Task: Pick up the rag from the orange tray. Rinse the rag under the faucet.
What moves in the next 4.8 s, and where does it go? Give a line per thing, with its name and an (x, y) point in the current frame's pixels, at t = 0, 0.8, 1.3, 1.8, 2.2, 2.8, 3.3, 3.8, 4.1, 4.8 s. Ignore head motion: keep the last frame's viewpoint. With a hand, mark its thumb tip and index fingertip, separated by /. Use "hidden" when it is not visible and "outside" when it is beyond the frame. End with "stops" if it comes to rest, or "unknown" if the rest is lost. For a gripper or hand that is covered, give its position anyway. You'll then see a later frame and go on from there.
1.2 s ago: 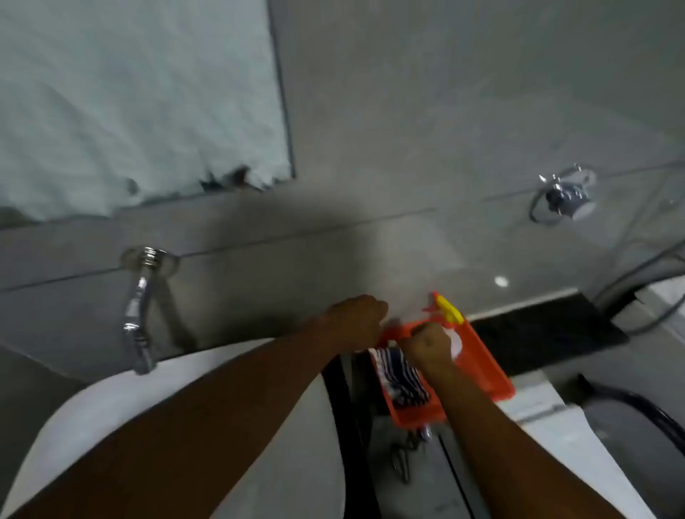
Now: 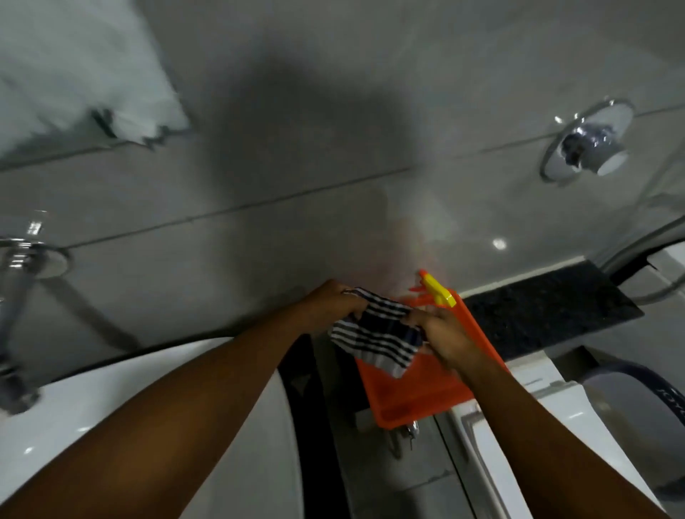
black and white striped rag: (377, 332) outside (45, 264) (86, 267) (43, 282) (18, 385) (14, 380) (35, 370) (42, 444) (2, 332)
left hand: (361, 308)/(361, 314) outside (28, 261)/(21, 266) (55, 256)/(47, 261) (38, 251)/(63, 263) (13, 386)/(2, 361) (4, 369)/(8, 354) (37, 329)/(32, 323) (11, 397)/(65, 393) (86, 302)/(36, 247)
right hand: (402, 322)/(395, 316) outside/(10, 260) (125, 230)/(100, 192) (148, 236)/(115, 183) (147, 237)/(113, 180) (138, 242)/(108, 181) (140, 242)/(111, 179) (144, 244)/(104, 181) (145, 243)/(112, 182) (142, 243)/(118, 180)

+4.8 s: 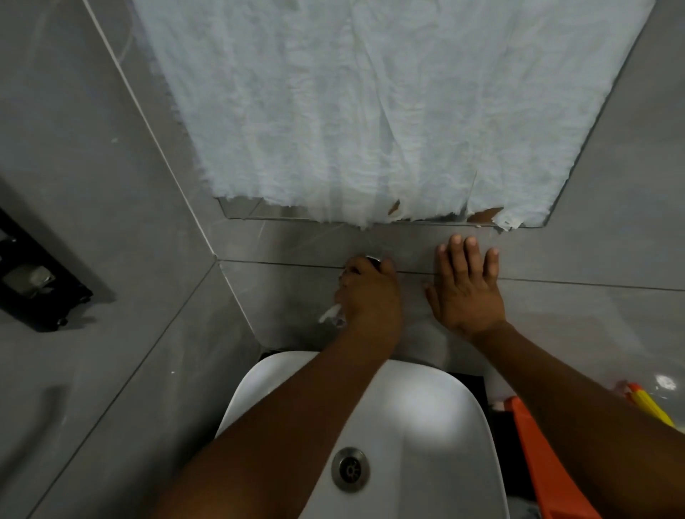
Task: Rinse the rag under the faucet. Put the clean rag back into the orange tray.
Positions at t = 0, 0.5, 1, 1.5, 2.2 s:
black and white striped rag: (336, 311) (362, 362) (360, 410) (481, 439) (567, 463)
left hand: (385, 310)/(372, 265) (334, 331)/(365, 334) (342, 368)/(370, 369) (457, 404)/(458, 401) (566, 452)/(553, 440)
right hand: (428, 281)/(446, 239) (427, 284)/(446, 243) (368, 374)/(356, 396) (492, 453)/(489, 440) (569, 485)/(567, 488)

